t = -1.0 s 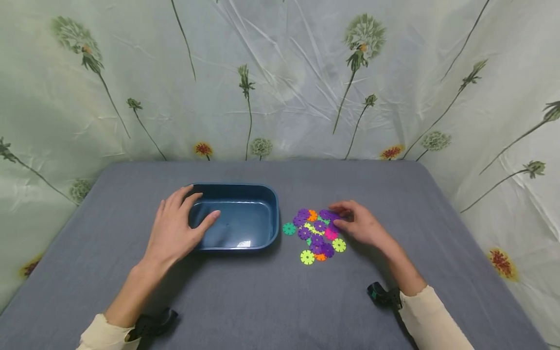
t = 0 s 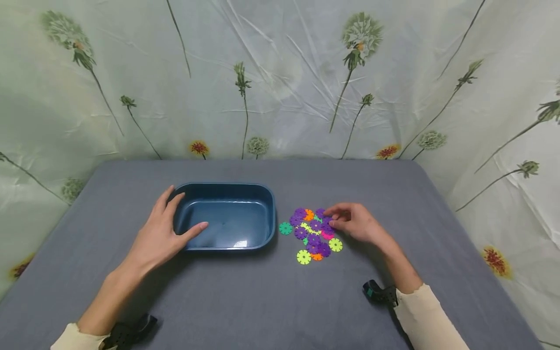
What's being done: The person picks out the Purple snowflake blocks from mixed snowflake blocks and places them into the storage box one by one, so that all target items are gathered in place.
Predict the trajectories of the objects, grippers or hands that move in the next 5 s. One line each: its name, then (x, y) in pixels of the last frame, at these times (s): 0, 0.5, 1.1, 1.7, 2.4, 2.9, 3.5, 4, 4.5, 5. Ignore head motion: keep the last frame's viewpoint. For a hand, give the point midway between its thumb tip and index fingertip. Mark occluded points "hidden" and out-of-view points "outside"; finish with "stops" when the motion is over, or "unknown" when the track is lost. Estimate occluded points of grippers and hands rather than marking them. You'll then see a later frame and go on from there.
purple snowflake block: (328, 221) (320, 215) (308, 208) (293, 201) (274, 200) (265, 200) (258, 201) (255, 205) stops
left hand: (189, 209) (184, 213) (180, 217) stops
right hand: (327, 221) (320, 214) (308, 205) (292, 200) (274, 197) (266, 198) (259, 199) (254, 203) stops

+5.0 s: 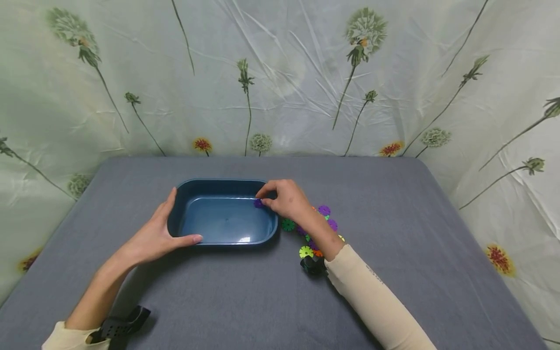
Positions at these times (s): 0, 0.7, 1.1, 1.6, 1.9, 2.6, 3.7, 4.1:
right hand: (255, 200) (258, 201) (265, 200) (272, 199) (280, 199) (294, 203) (308, 210) (304, 211)

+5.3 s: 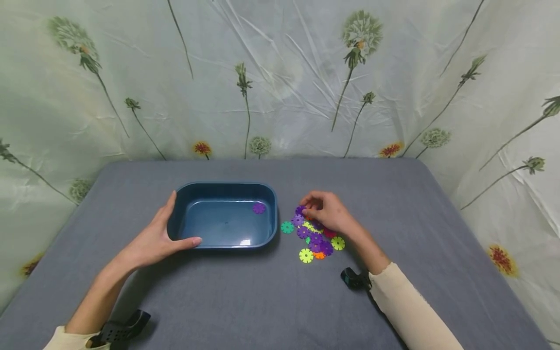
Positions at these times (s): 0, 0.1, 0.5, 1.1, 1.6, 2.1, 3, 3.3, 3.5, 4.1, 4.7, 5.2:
purple snowflake block: (300, 210) (299, 210) (295, 206) (286, 201) (277, 200) (270, 202) (263, 211) (263, 213) (264, 215) (262, 220) stops
right hand: (300, 211) (299, 209) (294, 205) (286, 200) (277, 199) (269, 201) (262, 209) (261, 209) (260, 210) (256, 215) stops

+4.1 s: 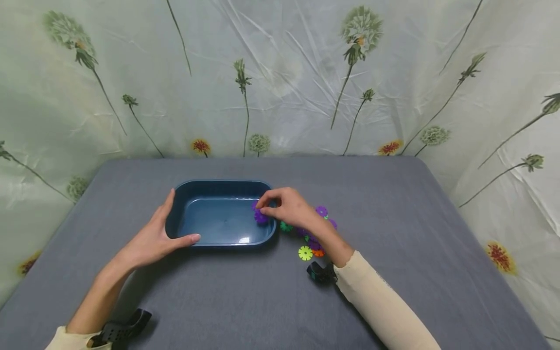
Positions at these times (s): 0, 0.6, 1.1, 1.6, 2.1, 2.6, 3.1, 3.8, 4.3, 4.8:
right hand: (255, 212) (255, 214) (254, 211) (265, 203) (282, 201) (292, 210) (295, 218) (293, 219) (292, 219) (289, 214)

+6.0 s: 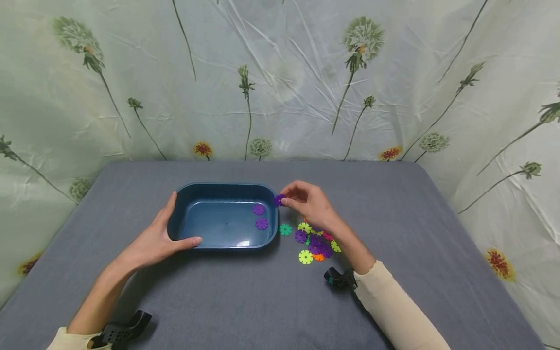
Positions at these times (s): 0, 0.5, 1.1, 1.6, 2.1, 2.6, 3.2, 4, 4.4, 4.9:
purple snowflake block: (279, 200) (269, 206) (263, 214) (260, 223) (260, 230) (259, 232) stops
right hand: (279, 200) (270, 205) (262, 214) (258, 220) (256, 226) (255, 229) (255, 229) (264, 218) (276, 214) (291, 207)

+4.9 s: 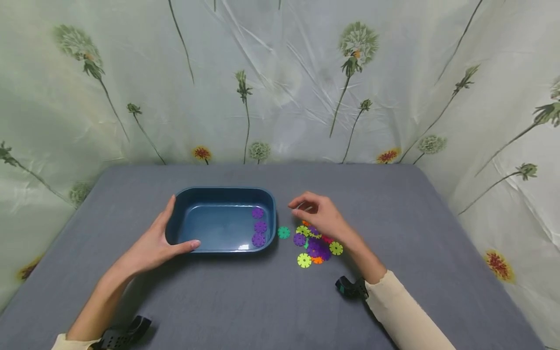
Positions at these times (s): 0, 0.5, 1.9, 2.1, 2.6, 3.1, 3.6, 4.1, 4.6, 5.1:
purple snowflake block: hidden hidden (318, 217) (317, 216) (312, 215) (299, 212) (287, 206) (273, 204) (260, 200) (250, 205)
right hand: (289, 210) (301, 209) (315, 217) (315, 217) (310, 215) (300, 211) (288, 205) (274, 202) (261, 199) (250, 203)

